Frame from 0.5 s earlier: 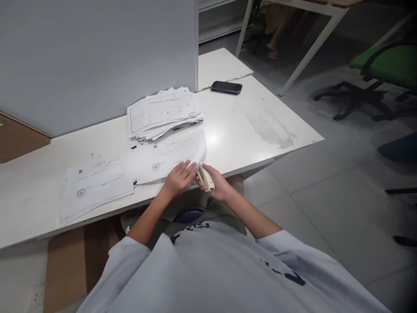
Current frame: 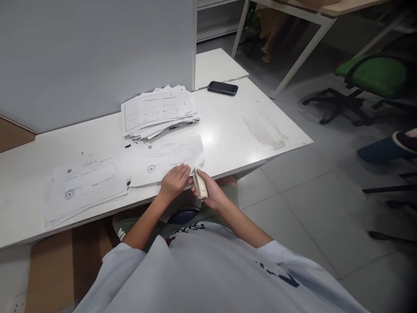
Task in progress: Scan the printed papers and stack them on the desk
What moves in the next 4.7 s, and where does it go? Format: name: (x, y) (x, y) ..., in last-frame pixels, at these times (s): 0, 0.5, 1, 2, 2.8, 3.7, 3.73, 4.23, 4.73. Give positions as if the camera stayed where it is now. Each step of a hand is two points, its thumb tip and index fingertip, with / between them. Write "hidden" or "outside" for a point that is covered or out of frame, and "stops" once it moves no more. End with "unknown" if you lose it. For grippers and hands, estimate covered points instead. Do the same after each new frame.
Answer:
cream stapler: (200, 184) (195, 175) (192, 155) (195, 164) (195, 164) (228, 183) (230, 183) (216, 189) (251, 205)
invoice sheet with round stamp: (167, 160) (160, 160) (158, 156) (167, 134) (165, 149) (97, 155) (71, 158) (80, 52) (154, 112)
left hand: (185, 177)/(191, 169) (185, 175)/(192, 168) (181, 155)/(187, 146) (185, 155)/(187, 149) (185, 156)/(191, 150) (86, 191)/(77, 172) (64, 199)/(50, 181) (133, 122)/(130, 103) (153, 138)/(153, 125)
right hand: (196, 169)/(192, 175) (190, 166)/(189, 167) (188, 149)/(192, 152) (211, 90)/(213, 90) (213, 153)/(208, 155) (228, 186)/(225, 178) (229, 186)/(226, 179) (213, 192)/(214, 183) (243, 202)/(240, 199)

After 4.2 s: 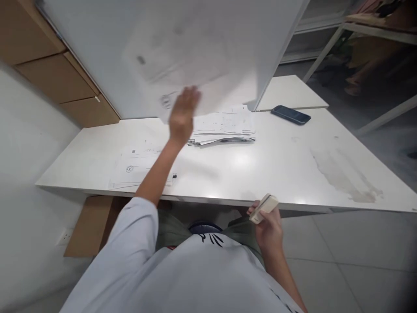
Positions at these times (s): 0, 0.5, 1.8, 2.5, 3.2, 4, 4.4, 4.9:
cream stapler: (264, 209) (311, 244) (226, 230) (230, 217) (255, 212) (271, 224) (246, 209) (240, 215)
invoice sheet with round stamp: (192, 61) (220, 116) (224, 113) (224, 113) (224, 113) hidden hidden hidden
invoice sheet with round stamp: (138, 168) (138, 168) (201, 177) (207, 180) (199, 30) (218, 111) stops
left hand: (203, 121)/(206, 104) (209, 139)/(213, 127) (220, 199)/(229, 192) (221, 203)/(230, 193) (192, 100)/(188, 68) (210, 135)/(208, 125) (166, 170)/(160, 163) (187, 176)/(177, 165)
right hand: (263, 209)/(265, 201) (302, 236)/(297, 231) (224, 216)/(222, 221) (233, 202)/(228, 211) (262, 200)/(249, 198) (276, 216)/(269, 217) (251, 198)/(245, 199) (245, 202)/(237, 203)

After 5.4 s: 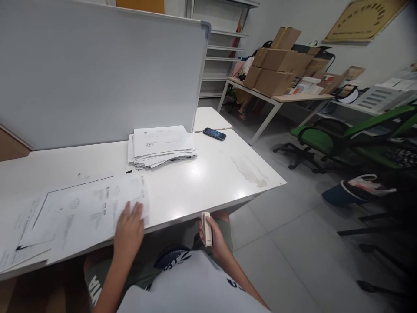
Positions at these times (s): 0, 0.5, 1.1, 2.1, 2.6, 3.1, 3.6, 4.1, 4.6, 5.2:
cream stapler: (207, 229) (198, 236) (188, 231) (200, 218) (218, 221) (224, 216) (213, 244) (180, 254) (182, 258) (197, 256)
sheet with logos and text blocks: (101, 215) (154, 203) (156, 205) (179, 189) (152, 121) (164, 141) (165, 145) stops
small printed form: hidden (74, 216) (74, 216) (74, 216) (74, 216) (74, 216) (78, 219) (93, 220) (134, 220) (188, 214)
left hand: (141, 218)/(144, 205) (182, 220)/(192, 203) (179, 224)/(184, 210) (161, 200)/(173, 185) (151, 120)/(153, 103) (170, 156)/(170, 146) (126, 213)/(110, 199) (115, 227)/(110, 216) (164, 235)/(171, 219) (183, 232)/(185, 215)
right hand: (206, 216)/(201, 220) (196, 220)/(193, 226) (186, 213)/(181, 229) (199, 205)/(192, 211) (221, 208)/(212, 213) (225, 203)/(218, 210) (210, 229)/(206, 233) (174, 241)/(175, 246) (178, 241)/(173, 249) (195, 243)/(191, 247)

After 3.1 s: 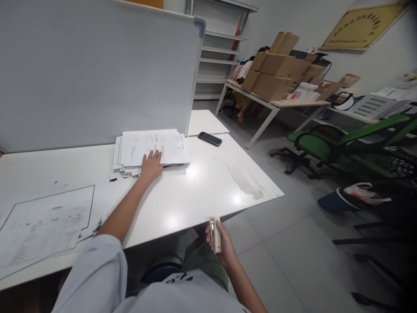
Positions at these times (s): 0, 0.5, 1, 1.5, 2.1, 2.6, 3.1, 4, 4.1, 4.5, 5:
cream stapler: (216, 235) (201, 268) (162, 283) (163, 289) (182, 285) (180, 277) (184, 269) (181, 261) (181, 262) (199, 253) (218, 262)
small printed form: (42, 233) (43, 240) (63, 240) (110, 243) (174, 235) (173, 231) (174, 225) (171, 229) (171, 227) outside (155, 149)
left hand: (160, 164)/(161, 152) (105, 229)/(89, 212) (92, 246)/(88, 232) (146, 257)/(157, 237) (169, 252)/(173, 231) (165, 250)/(174, 230) (165, 249)/(173, 228) (158, 250)/(171, 231) (156, 250)/(169, 231) outside (163, 163)/(162, 153)
right hand: (216, 219)/(210, 226) (199, 251)/(194, 253) (156, 268)/(157, 271) (160, 268)/(155, 275) (180, 269)/(176, 272) (179, 261)/(178, 262) (182, 253)/(179, 255) (180, 244)/(179, 252) (180, 246)/(178, 254) (200, 241)/(197, 244) (220, 251)/(215, 250)

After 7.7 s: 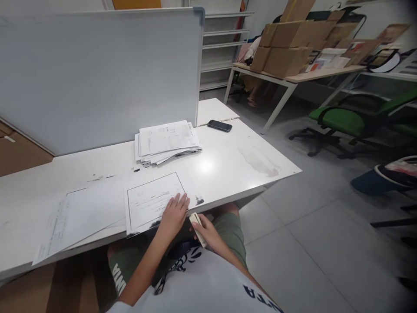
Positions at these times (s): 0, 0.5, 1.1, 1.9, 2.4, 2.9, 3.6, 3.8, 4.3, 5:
cream stapler: (199, 230) (196, 233) (196, 230) (199, 231) (221, 225) (234, 230) (238, 235) (235, 234) (232, 235) (199, 238)
black-bordered certificate sheet: (158, 199) (167, 202) (168, 201) (174, 204) (113, 131) (171, 127) (171, 143) stops
mostly blank sheet with handwriting: (85, 213) (85, 213) (85, 213) (85, 213) (85, 213) (85, 213) (92, 215) (90, 222) (97, 221) (166, 198)
left hand: (184, 212)/(188, 201) (180, 222)/(186, 203) (184, 224)/(189, 206) (161, 231)/(172, 212) (76, 174)/(67, 147) (164, 149)/(170, 139) (136, 219)/(121, 204) (117, 239)/(114, 227) (133, 229)/(137, 212) (180, 221)/(180, 202)
right hand: (192, 222)/(191, 221) (190, 218)/(189, 226) (191, 215)/(189, 227) (196, 215)/(193, 228) (221, 215)/(219, 218) (235, 220)/(230, 225) (238, 226)/(236, 229) (234, 224)/(234, 228) (231, 225)/(231, 229) (197, 227)/(195, 231)

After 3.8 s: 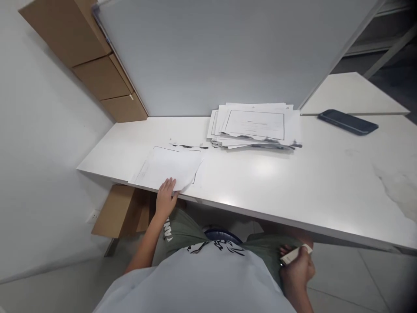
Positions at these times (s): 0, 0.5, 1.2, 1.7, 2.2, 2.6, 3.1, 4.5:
cream stapler: (295, 255) (292, 254) (258, 236) (254, 230) (252, 228) (260, 237) (329, 284) (296, 271)
mostly blank sheet with handwriting: (167, 170) (175, 172) (234, 179) (240, 184) (240, 184) (239, 180) (193, 18) (260, 121)
left hand: (177, 191)/(176, 180) (191, 190)/(197, 178) (235, 206)/(241, 188) (241, 211)/(251, 196) (241, 212)/(252, 197) (227, 195)/(245, 183) (216, 83)/(213, 64) (187, 180)/(181, 166)
right hand: (300, 245)/(295, 248) (298, 245)/(292, 248) (261, 225)/(252, 226) (257, 214)/(245, 224) (254, 215)/(247, 225) (263, 226)/(251, 222) (340, 272)/(323, 269) (300, 257)/(291, 261)

